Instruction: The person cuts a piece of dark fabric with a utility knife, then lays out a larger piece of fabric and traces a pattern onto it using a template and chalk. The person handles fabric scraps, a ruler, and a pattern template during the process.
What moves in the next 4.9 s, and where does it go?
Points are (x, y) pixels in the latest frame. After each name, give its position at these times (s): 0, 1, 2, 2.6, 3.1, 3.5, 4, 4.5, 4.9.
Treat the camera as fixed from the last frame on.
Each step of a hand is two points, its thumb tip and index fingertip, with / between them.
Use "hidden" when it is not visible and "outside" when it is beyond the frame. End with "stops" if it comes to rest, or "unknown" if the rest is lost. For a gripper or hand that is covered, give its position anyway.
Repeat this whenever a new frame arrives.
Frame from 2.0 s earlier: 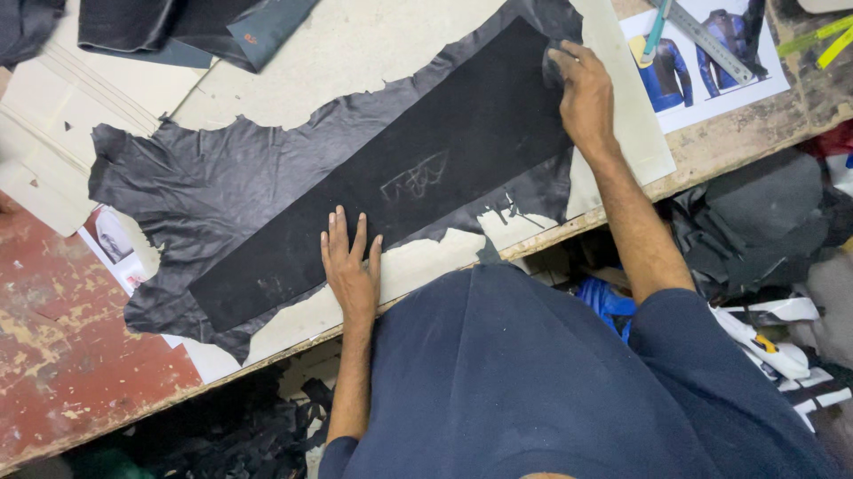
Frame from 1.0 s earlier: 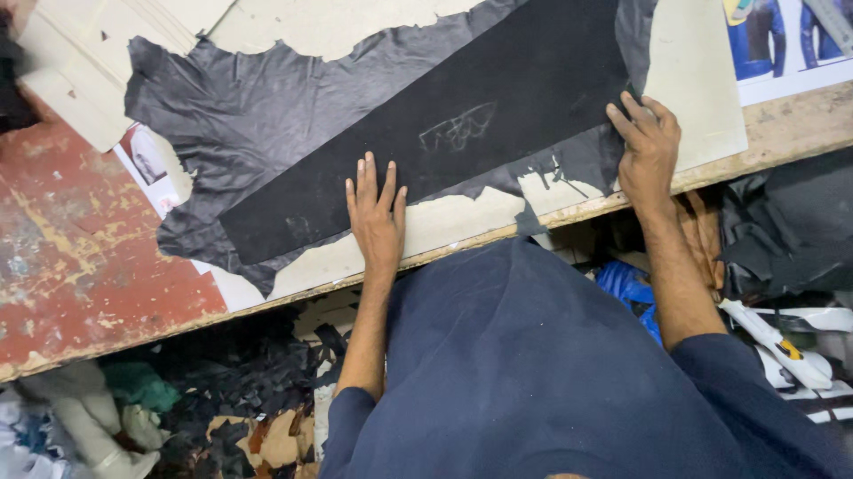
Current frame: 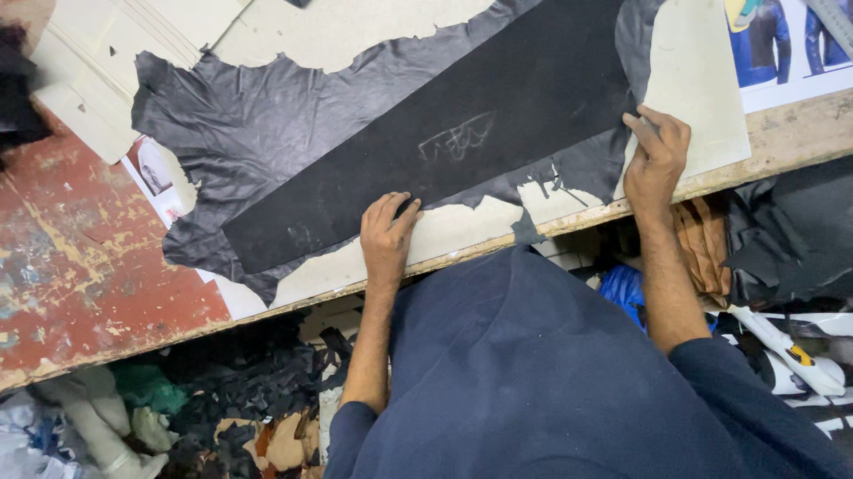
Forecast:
pale yellow tailor's chalk: (736, 15) (736, 15) (736, 15) outside (518, 145) (419, 200) (479, 173) (658, 92) (655, 85)
left hand: (419, 214)/(415, 202) (416, 213)/(414, 207) (410, 201)/(408, 191) (407, 199)/(405, 189) (398, 203)/(404, 184) (401, 204)/(407, 184) (393, 208)/(403, 186) (386, 209)/(398, 188) (508, 148)/(519, 126)
right hand: (641, 137)/(625, 117) (649, 138)/(633, 116) (701, 91)/(689, 70) (726, 6)/outside (534, 138)/(523, 133) (435, 195)/(422, 195) (497, 168)/(483, 167) (679, 83)/(668, 87) (661, 94)/(669, 60)

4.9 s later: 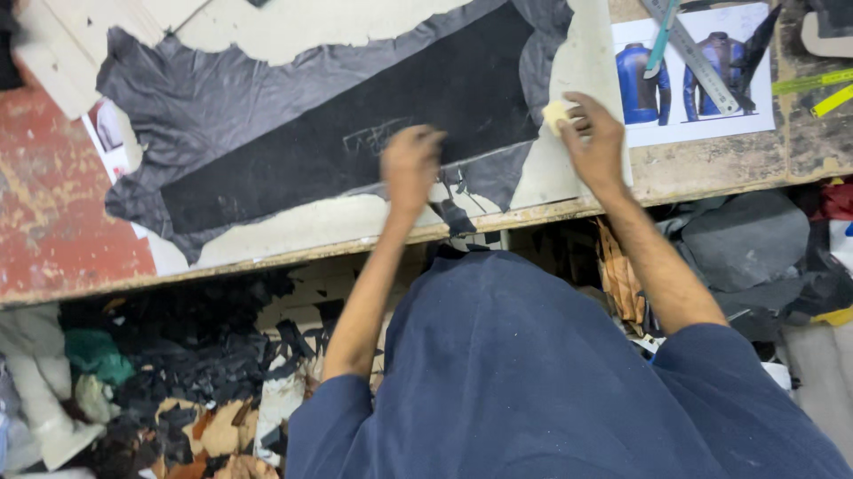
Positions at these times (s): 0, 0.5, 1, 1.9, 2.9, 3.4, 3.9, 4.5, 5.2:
pale yellow tailor's chalk: (557, 114) (541, 117) (528, 75) (581, 7) outside outside (571, 0) (456, 146) (379, 224)
left hand: (429, 154)/(438, 135) (518, 145)/(530, 125) (517, 155)/(528, 136) (515, 164)/(532, 135) (516, 160)/(532, 133) (516, 156)/(532, 131) (361, 134)/(363, 114) (341, 199)/(328, 168) (337, 198)/(333, 191)
right hand: (563, 123)/(567, 94) (542, 129)/(546, 101) (527, 88)/(536, 63) (576, 12)/outside (603, 22)/outside (575, 11)/outside (583, 9)/outside (468, 155)/(470, 130) (389, 232)/(384, 206)

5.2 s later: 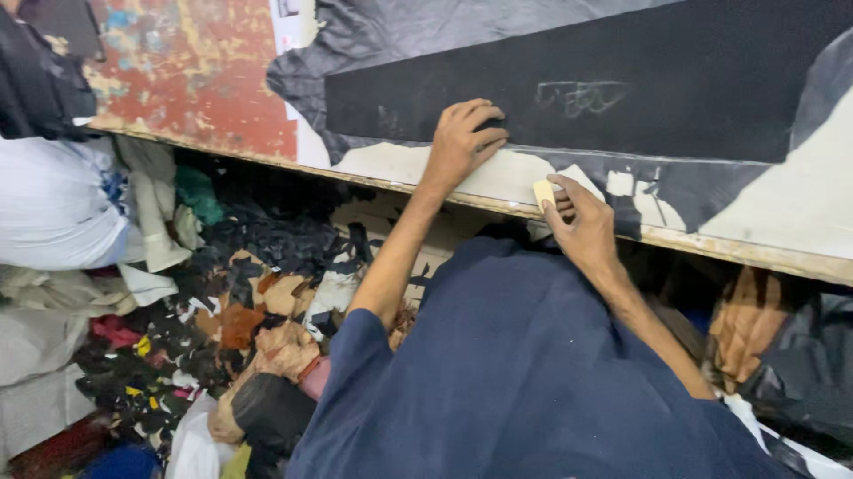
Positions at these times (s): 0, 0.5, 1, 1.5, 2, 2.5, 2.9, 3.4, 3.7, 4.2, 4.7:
black tapered pattern template: (576, 90) (585, 87) (592, 90) (605, 35) (559, 13) (553, 11) outside outside outside outside outside
pale yellow tailor's chalk: (544, 194) (538, 172) (525, 159) (528, 133) (533, 85) (531, 100) (609, 174) (543, 68) (533, 64) (654, 26) (635, 30)
left hand: (500, 145)/(500, 136) (509, 140)/(511, 134) (521, 117)/(523, 112) (534, 10)/(535, 10) outside outside outside (444, 12)/(443, 7) (441, 15)/(439, 10) (431, 11)/(427, 11) (426, 8)/(423, 3)
right hand: (543, 203)/(550, 174) (538, 181)/(551, 157) (522, 168)/(532, 148) (525, 142)/(534, 124) (528, 91)/(538, 81) (525, 108)/(533, 91) (600, 186)/(629, 171) (561, 66)/(558, 57) (552, 60)/(545, 53) (685, 19)/(673, 15) (663, 27)/(652, 17)

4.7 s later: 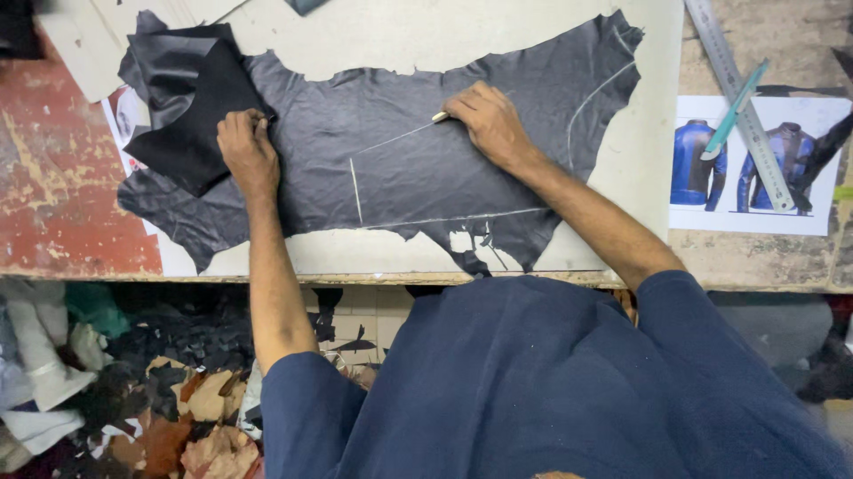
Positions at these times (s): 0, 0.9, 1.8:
pale yellow tailor's chalk: (440, 117) (592, 46) (673, 149)
right hand: (461, 112)/(449, 106) (617, 38)/(604, 38) (672, 158)/(692, 137)

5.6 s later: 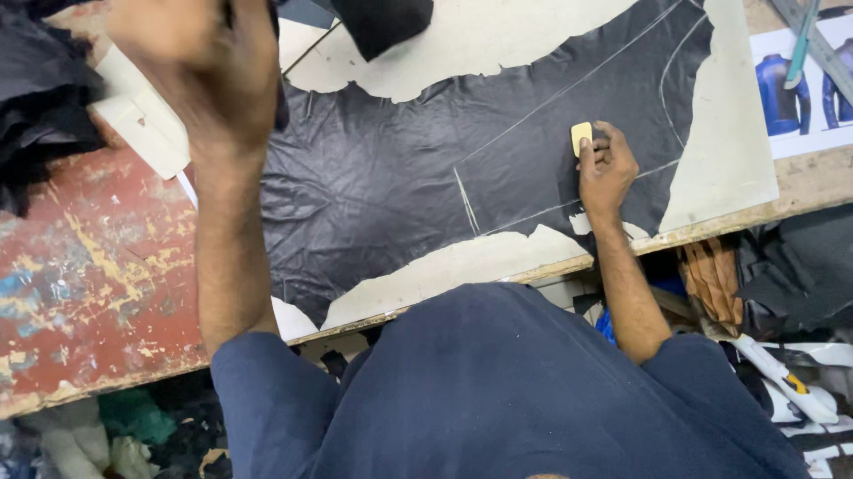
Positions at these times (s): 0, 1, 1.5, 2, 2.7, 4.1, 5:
black tapered pattern template: (367, 20) (475, 66) (501, 165) (497, 163) (496, 161) (482, 155) (482, 155)
left hand: outside (251, 138)/(256, 119) (397, 249)/(401, 230) (356, 231)/(367, 210) (287, 283)/(292, 272) (381, 267)/(392, 255) (648, 338)/(671, 336)

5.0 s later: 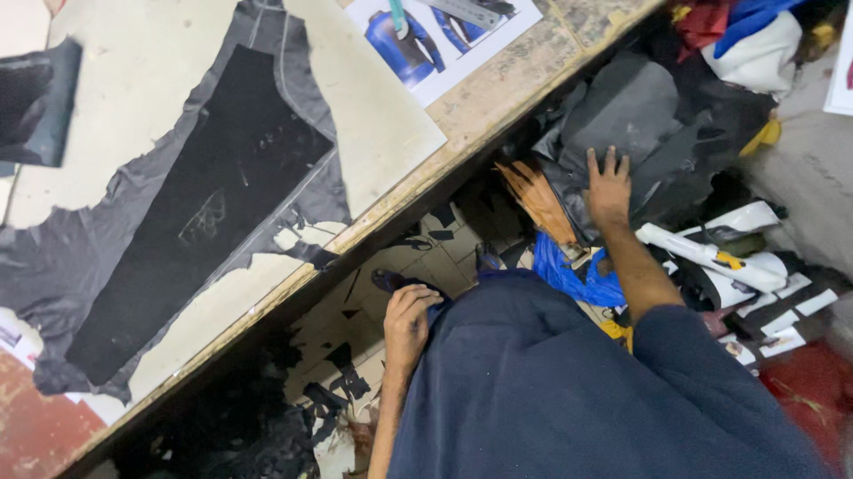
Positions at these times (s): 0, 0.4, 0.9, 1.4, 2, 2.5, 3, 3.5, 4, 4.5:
small dark leather panel: hidden hidden hidden hidden (591, 178) (524, 207) (443, 256) (191, 308) (146, 301) (160, 297)
bunch of grey and black leather pieces: (620, 113) (622, 121) (670, 116) (708, 123) (687, 114) (671, 107) (620, 123) stops
left hand: (423, 306)/(436, 298) (449, 290)/(459, 285) (501, 274)/(517, 268) (590, 193)/(587, 166) (604, 177)/(599, 166) (509, 198)/(504, 189) (443, 283)/(439, 267) (105, 367)/(91, 363) (66, 337)/(60, 346) (92, 331)/(81, 332)
right hand: (576, 190)/(588, 134) (590, 151)/(618, 127) (665, 107)/(676, 76) (713, 101)/(724, 83) unknown

